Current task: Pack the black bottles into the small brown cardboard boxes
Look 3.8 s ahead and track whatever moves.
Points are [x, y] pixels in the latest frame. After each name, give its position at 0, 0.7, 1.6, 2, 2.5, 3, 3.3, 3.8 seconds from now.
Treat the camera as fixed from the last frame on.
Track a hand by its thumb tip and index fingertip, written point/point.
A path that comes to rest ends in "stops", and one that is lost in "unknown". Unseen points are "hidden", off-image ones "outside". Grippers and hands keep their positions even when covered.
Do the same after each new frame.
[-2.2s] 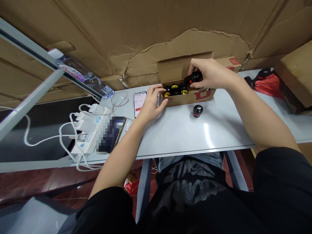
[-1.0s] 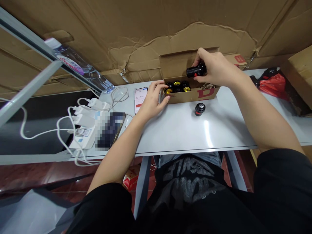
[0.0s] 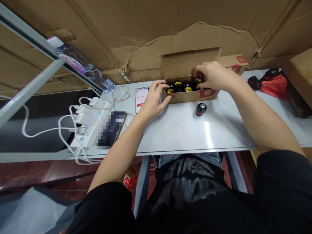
black bottle with red label: [201, 109] [201, 109] [197, 79] [199, 74] [198, 74] [202, 74] stops
left hand: [172, 97]/[169, 88] [171, 97]/[169, 88] [172, 97]/[169, 87] [168, 94]/[166, 84] [161, 89]/[157, 81] [161, 89]/[155, 77] [158, 89]/[155, 75] [157, 90]/[157, 74]
right hand: [196, 89]/[193, 79] [197, 86]/[196, 80] [193, 88]/[187, 83] [199, 81]/[192, 77] [193, 83]/[188, 78] [199, 83]/[194, 79] [201, 82]/[194, 79] [200, 84]/[196, 80]

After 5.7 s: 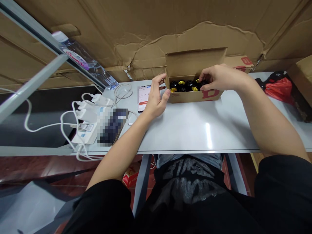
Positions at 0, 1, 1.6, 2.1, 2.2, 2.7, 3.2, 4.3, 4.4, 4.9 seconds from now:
left hand: [168, 94]/[167, 75] [173, 97]/[174, 80] [173, 95]/[173, 80] [176, 95]/[175, 82] [176, 93]/[175, 83] [171, 80]/[167, 72] [172, 82]/[169, 72] [175, 84]/[175, 77] [176, 85]/[178, 79] [188, 98]/[187, 79]

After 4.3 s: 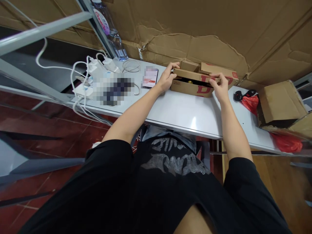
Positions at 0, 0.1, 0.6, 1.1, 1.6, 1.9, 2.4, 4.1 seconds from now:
small brown cardboard box: [193, 83] [192, 84] [189, 87] [183, 79] [180, 76] [181, 72] [185, 70] [185, 63]
small brown cardboard box: [218, 72] [218, 72] [218, 72] [218, 77] [219, 82] [217, 87] [211, 84] [205, 82]
left hand: [179, 75]/[180, 70] [179, 76]/[182, 73] [185, 89]/[190, 74] [177, 82]/[182, 71] [174, 79]/[178, 67] [178, 75]/[181, 64] [181, 72]/[186, 63] [193, 83]/[196, 76]
right hand: [207, 80]/[206, 76] [206, 85]/[208, 80] [203, 83]/[201, 81] [214, 84]/[217, 78] [220, 88]/[222, 83] [218, 91]/[226, 89] [208, 90]/[215, 89] [215, 81]/[221, 77]

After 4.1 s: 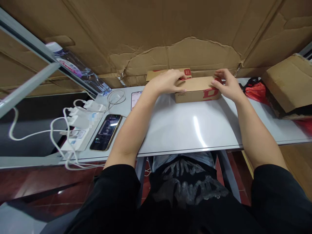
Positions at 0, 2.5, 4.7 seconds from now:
small brown cardboard box: [197, 90] [191, 90] [191, 91]
left hand: [185, 91]/[185, 83] [182, 76]/[173, 73] [193, 44]/[196, 53]
right hand: [209, 82]/[213, 74] [218, 72]/[215, 73] [199, 86]/[203, 96]

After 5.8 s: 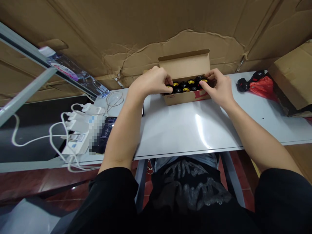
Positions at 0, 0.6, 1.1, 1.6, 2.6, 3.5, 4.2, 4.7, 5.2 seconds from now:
black bottle with red label: [170, 86] [174, 76] [193, 81] [176, 81] [168, 105] stops
black bottle with red label: [200, 81] [204, 80] [208, 79] [202, 84] [181, 103] [177, 106] stops
black bottle with red label: hidden hidden hidden hidden hidden hidden [173, 88] [173, 86] [167, 67]
left hand: [168, 91]/[171, 88] [171, 76]/[168, 71] [185, 88]/[190, 73] [187, 94]/[186, 79] [169, 109]/[173, 102] [176, 88]/[180, 88] [174, 87]/[176, 89] [174, 86]/[177, 85] [172, 70]/[154, 70]
right hand: [200, 80]/[201, 76] [208, 66]/[205, 66] [214, 62]/[198, 67] [204, 70]/[205, 79] [183, 107]/[178, 97] [198, 87]/[191, 86] [188, 95]/[182, 93] [180, 93]/[181, 91] [186, 85]/[189, 83]

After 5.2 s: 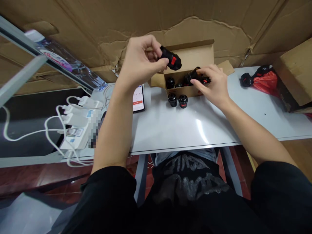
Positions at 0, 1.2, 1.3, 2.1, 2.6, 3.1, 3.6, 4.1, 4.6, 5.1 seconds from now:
black bottle with red label: [170, 58] [179, 84] [178, 83] [170, 107] [170, 109] [172, 105] [172, 108] stops
black bottle with red label: [196, 76] [201, 74] [200, 76] [182, 108] [185, 105] stops
black bottle with red label: [170, 83] [170, 83] [170, 83] [170, 83] [170, 83] [170, 83] [173, 81] [175, 81] [195, 94] [191, 97]
black bottle with red label: hidden hidden hidden [187, 80] [187, 80] [187, 80] [187, 80] [189, 80] [209, 72] [204, 94]
left hand: [177, 61]/[157, 61] [179, 93]/[172, 84] [178, 94]/[171, 82] [170, 113]/[172, 104] [174, 115]/[176, 108] [174, 114]/[176, 102] [182, 86]/[175, 84] [180, 87]/[175, 81] [188, 97]/[194, 94] [189, 97]/[191, 94]
right hand: [190, 78]/[191, 76] [195, 84]/[200, 57] [194, 88]/[196, 61] [179, 114]/[175, 104] [185, 109]/[179, 101] [195, 86]/[192, 82] [193, 87]/[190, 85] [194, 82]/[189, 76] [204, 74]/[201, 65] [203, 98]/[199, 91]

